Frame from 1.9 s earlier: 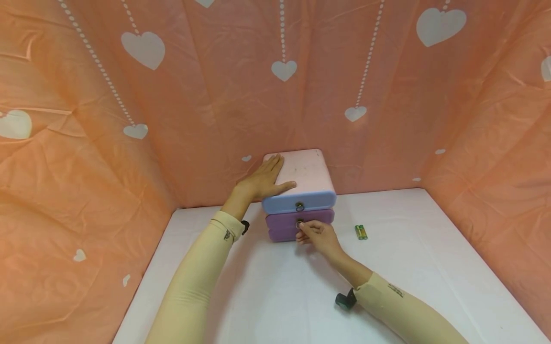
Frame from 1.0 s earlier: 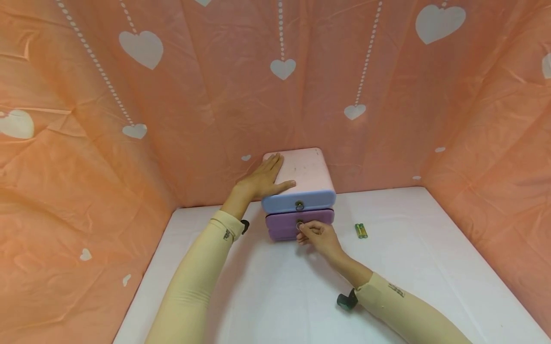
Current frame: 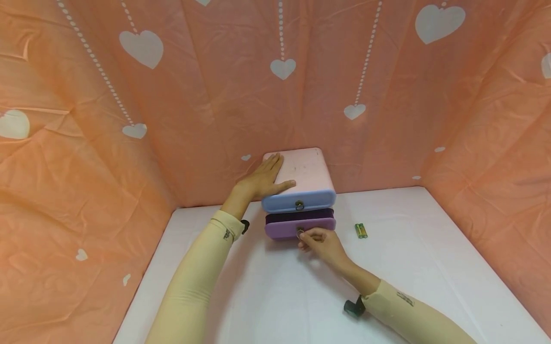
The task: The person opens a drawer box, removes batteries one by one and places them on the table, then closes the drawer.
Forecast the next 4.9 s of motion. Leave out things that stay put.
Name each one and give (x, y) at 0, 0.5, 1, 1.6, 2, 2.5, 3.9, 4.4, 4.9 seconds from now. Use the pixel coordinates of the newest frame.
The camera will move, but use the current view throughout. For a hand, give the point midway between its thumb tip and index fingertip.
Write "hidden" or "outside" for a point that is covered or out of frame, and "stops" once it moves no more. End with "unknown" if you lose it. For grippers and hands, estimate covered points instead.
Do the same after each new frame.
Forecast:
purple plastic drawer: (300, 225) (301, 226) (301, 229) (302, 231) (302, 233) (303, 236) (304, 241) stops
right hand: (297, 238) (298, 241) (299, 246) (300, 252) (301, 256) (302, 261) (303, 273) (304, 278) (304, 281)

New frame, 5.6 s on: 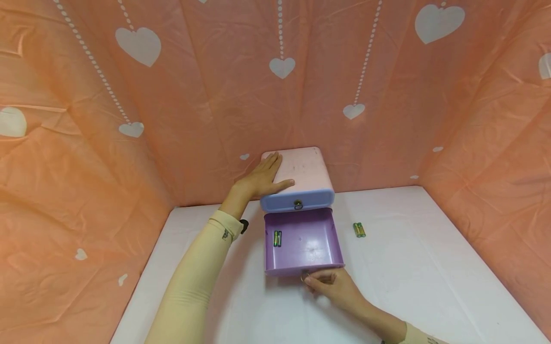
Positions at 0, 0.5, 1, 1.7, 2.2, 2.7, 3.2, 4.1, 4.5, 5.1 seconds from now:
right hand: (303, 283) (303, 283) (304, 284) (304, 287) (303, 292) (298, 297) (291, 294) (285, 259) (281, 253) (278, 257)

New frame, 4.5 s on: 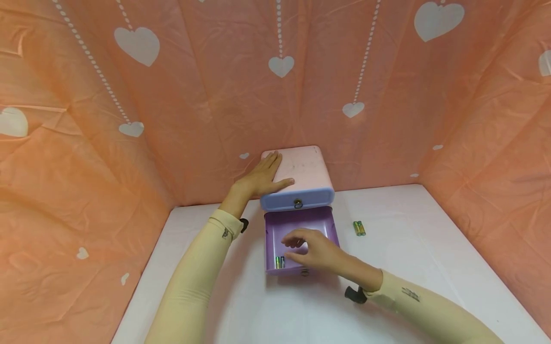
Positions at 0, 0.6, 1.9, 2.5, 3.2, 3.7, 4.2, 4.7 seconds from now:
black battery: (282, 262) (282, 262) (282, 262) (283, 259) (283, 256) (284, 253) stops

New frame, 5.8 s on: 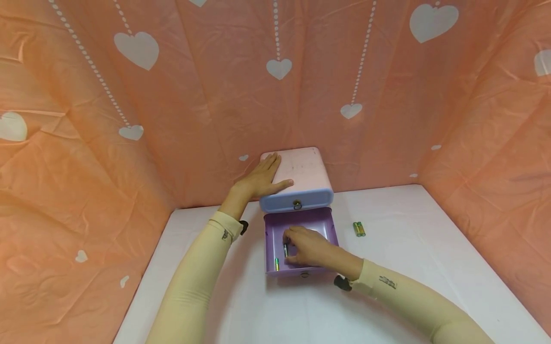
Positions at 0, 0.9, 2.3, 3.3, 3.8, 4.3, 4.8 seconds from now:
black battery: (286, 250) (305, 239) (353, 236) (363, 247) stops
right hand: (282, 254) (302, 243) (351, 240) (359, 252) stops

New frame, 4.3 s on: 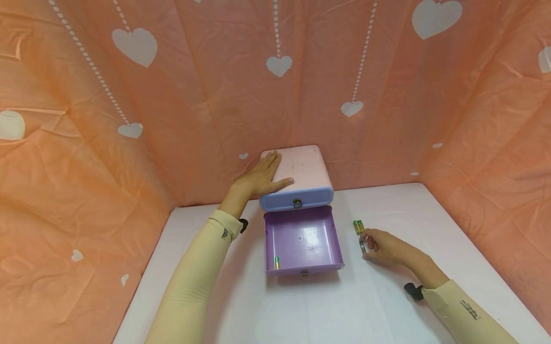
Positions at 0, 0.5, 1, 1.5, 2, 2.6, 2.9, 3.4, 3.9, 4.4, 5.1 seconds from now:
right hand: (359, 250) (359, 251) (358, 247) (349, 237) (335, 230) (306, 240) (293, 246) (282, 250) (275, 256) (274, 259) (273, 261)

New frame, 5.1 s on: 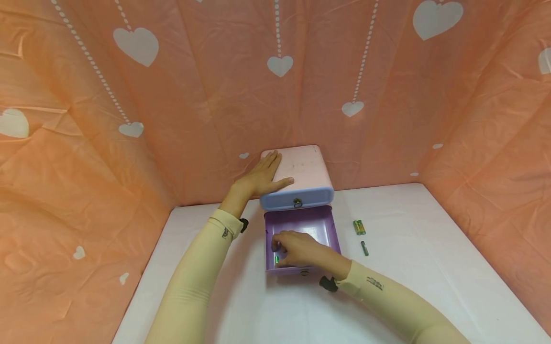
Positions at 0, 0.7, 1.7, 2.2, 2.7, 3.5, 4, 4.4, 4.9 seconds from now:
green and gold battery: (277, 260) (277, 259) (276, 257) (276, 256) (276, 254) (276, 252) (275, 251) (277, 248) (279, 247)
right hand: (273, 261) (274, 261) (271, 258) (271, 259) (270, 260) (270, 255) (269, 253) (273, 252) (275, 249)

